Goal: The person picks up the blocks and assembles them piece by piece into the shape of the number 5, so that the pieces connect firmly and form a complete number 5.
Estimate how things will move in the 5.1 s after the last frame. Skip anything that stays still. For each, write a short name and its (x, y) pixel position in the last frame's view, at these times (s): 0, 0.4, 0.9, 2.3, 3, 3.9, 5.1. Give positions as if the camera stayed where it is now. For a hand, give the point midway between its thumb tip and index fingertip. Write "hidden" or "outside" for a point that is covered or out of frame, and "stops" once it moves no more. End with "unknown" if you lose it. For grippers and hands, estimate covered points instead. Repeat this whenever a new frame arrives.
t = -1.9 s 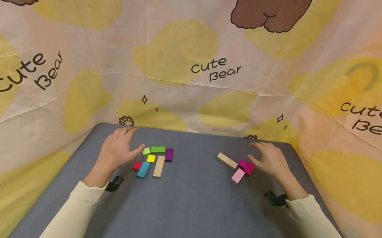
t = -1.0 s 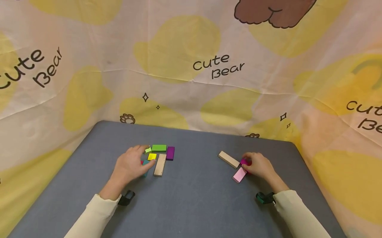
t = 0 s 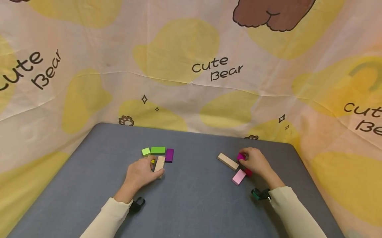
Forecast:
small magenta cube block: (241, 157) (226, 150) (214, 149) (205, 151) stops
long plain wooden block: (159, 166) (160, 166) (160, 165) (171, 156) (186, 149) (194, 151) (192, 151)
left hand: (157, 165) (158, 166) (158, 165) (168, 158) (183, 150) (191, 150) (188, 150)
right hand: (238, 158) (222, 151) (210, 149) (202, 151) stops

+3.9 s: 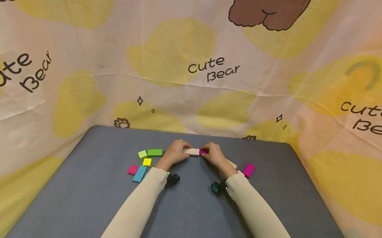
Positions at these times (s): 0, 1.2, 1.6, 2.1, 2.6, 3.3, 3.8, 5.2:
purple block: (167, 157) (167, 157) (167, 157) (167, 157) (167, 157) (171, 155) (174, 154) (176, 154)
left hand: (188, 152) (185, 152) (180, 153) (170, 157) (168, 158) (171, 156) (174, 155) (178, 154)

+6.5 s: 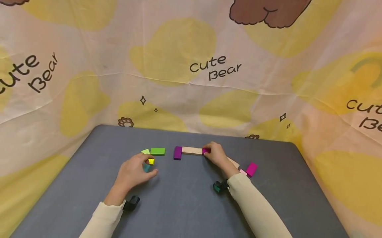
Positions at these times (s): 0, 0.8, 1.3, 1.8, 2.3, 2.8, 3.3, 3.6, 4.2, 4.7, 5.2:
light blue block: (146, 168) (146, 168) (144, 170) (144, 170) (144, 170) (154, 168) (167, 166) (172, 164) (175, 164) stops
left hand: (152, 166) (143, 168) (142, 169) (142, 170) (142, 170) (152, 167) (165, 166) (170, 165) stops

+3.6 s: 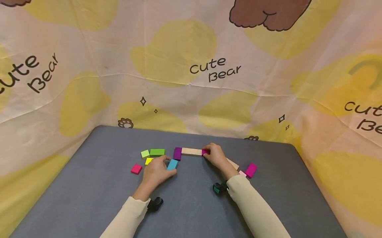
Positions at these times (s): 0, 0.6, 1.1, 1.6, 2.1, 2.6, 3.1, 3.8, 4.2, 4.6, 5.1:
long plain wooden block: (234, 164) (234, 164) (234, 164) (234, 164) (229, 163) (225, 161) (225, 162) (210, 165) (198, 169) (190, 174) (187, 176)
right hand: (201, 152) (201, 153) (201, 153) (201, 152) (207, 154) (223, 160) (224, 163) (210, 166) (199, 171) (190, 175) (186, 177)

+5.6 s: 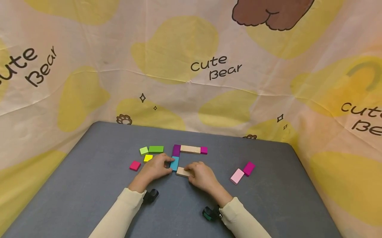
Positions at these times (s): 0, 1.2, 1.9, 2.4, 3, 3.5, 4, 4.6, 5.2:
right hand: (185, 174) (184, 172) (195, 156) (195, 155) (196, 160) (211, 164) (229, 168) (231, 173) (232, 175)

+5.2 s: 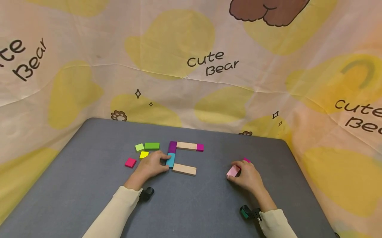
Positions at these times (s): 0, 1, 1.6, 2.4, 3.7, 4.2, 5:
light pink block: (233, 171) (219, 173) (205, 177) (199, 178) stops
right hand: (228, 172) (215, 173) (201, 177) (194, 180) (193, 178) (200, 171) (228, 162)

